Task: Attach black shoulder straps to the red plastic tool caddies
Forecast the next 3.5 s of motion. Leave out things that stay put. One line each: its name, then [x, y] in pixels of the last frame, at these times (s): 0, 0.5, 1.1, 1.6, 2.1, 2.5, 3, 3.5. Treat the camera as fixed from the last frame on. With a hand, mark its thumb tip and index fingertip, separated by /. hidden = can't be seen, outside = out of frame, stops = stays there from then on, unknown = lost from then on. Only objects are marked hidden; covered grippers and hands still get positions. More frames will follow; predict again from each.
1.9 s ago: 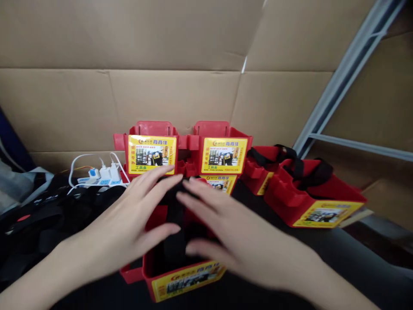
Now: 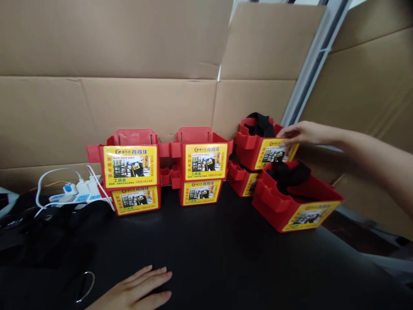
red tool caddy with yellow label and black strap: [267, 146] [255, 146] stops
red tool caddy with yellow label: [202, 154] [202, 154] [202, 154] [202, 154] [201, 155] [206, 172] [162, 237] [152, 250]
left hand: outside/[180, 290] [154, 297]/[170, 255] [151, 260]/[164, 234] [152, 258]/[163, 235] [151, 257]/[163, 235] [140, 226]/[152, 210] [112, 208]/[131, 205] [94, 214]/[81, 223]
right hand: [279, 141]/[277, 141] [216, 218]/[204, 194] [169, 254]/[158, 234] [171, 253]/[158, 233] [208, 151]/[206, 144] [223, 203]/[219, 199] [171, 264]/[155, 269] [169, 271]/[148, 247]

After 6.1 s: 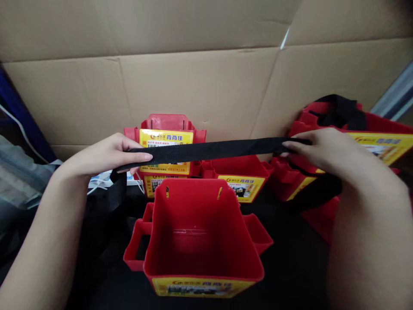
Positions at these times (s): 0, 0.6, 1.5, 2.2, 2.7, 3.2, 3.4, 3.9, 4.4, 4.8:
red tool caddy with yellow label: [199, 239] [199, 239] [199, 239] [199, 239] [199, 239] [199, 239] [199, 239] [200, 241] [181, 240] [183, 242]
black shoulder strap: [210, 151] [207, 152] [253, 134] [264, 128] [233, 149] [222, 163] [221, 169] [225, 172] [225, 187] [226, 190]
left hand: [154, 157]/[135, 169] [163, 161]/[154, 167] [134, 243]/[141, 238] [241, 181]/[227, 152] [198, 140]/[193, 150] [212, 159]/[208, 162] [202, 158]/[202, 164] [215, 183]/[215, 171] [195, 191]/[197, 192] [191, 191]/[210, 185]
right hand: [281, 141]/[282, 148] [254, 145]/[256, 144] [239, 142]/[236, 151] [249, 132]/[238, 137] [269, 174]/[268, 179] [221, 167]/[205, 156] [235, 174]/[223, 173] [223, 174]/[232, 184] [215, 195]/[210, 205] [220, 200]/[218, 212]

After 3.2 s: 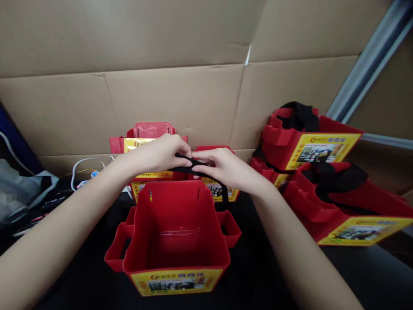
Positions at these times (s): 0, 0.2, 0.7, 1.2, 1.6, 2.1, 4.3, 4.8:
red tool caddy with yellow label: [176, 238] [176, 238] [176, 237] [161, 238] [162, 239] [165, 243] [178, 240] [179, 244]
black shoulder strap: [197, 165] [197, 171] [200, 173] [203, 187] [203, 189] [201, 191] hidden [184, 229]
left hand: [187, 162]/[185, 165] [180, 162]/[181, 167] [190, 184]/[192, 172] [174, 192]/[177, 193] [171, 192]/[187, 186] [181, 197]/[185, 202] unknown
right hand: [195, 169]/[182, 160] [209, 174]/[200, 175] [198, 175]/[207, 184] [194, 195]/[190, 205] [198, 199]/[197, 210] [195, 198]/[185, 205] [194, 195]/[187, 197] [192, 195]/[185, 196]

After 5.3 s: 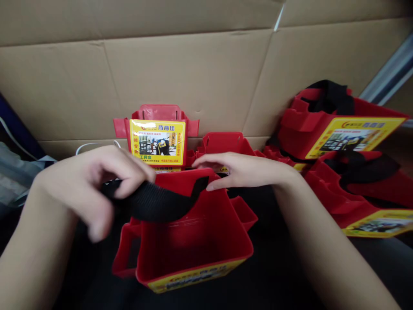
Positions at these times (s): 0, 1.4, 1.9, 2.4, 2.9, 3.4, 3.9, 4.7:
red tool caddy with yellow label: [192, 230] [188, 233] [188, 233] [188, 233] [188, 233] [184, 234] [197, 236] [195, 249]
black shoulder strap: hidden [188, 198] [189, 183] [180, 167] [169, 202] [171, 194] [197, 227] [183, 188]
right hand: [206, 183]/[195, 171] [223, 231]/[234, 226] [192, 183]/[178, 145] unknown

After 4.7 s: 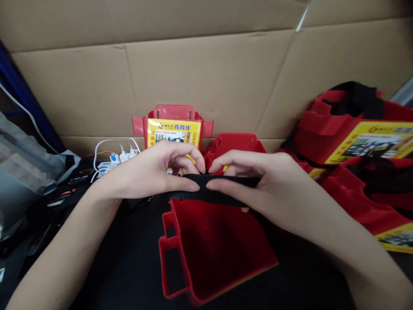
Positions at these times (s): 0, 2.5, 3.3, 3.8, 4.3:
red tool caddy with yellow label: [216, 243] [218, 230] [219, 232] [228, 233] [229, 234]
black shoulder strap: [203, 185] [210, 186] [214, 191] hidden hidden
left hand: [201, 188]/[206, 177] [165, 184]/[172, 182] [171, 184]/[181, 177] unknown
right hand: [210, 181]/[212, 177] [221, 169]/[207, 179] stops

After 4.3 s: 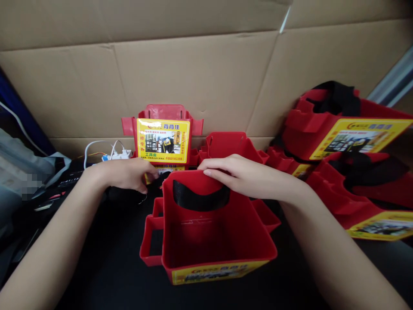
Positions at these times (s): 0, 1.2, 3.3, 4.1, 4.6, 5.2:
red tool caddy with yellow label: [214, 229] [204, 242] [200, 253] stops
black shoulder strap: hidden [191, 194] [184, 176] [221, 142] [196, 164] [184, 181]
right hand: [207, 168]/[199, 180] [212, 194]/[200, 191] [204, 180]/[182, 161] [207, 142]/[201, 150] [225, 160]/[213, 151] [206, 191]/[198, 177]

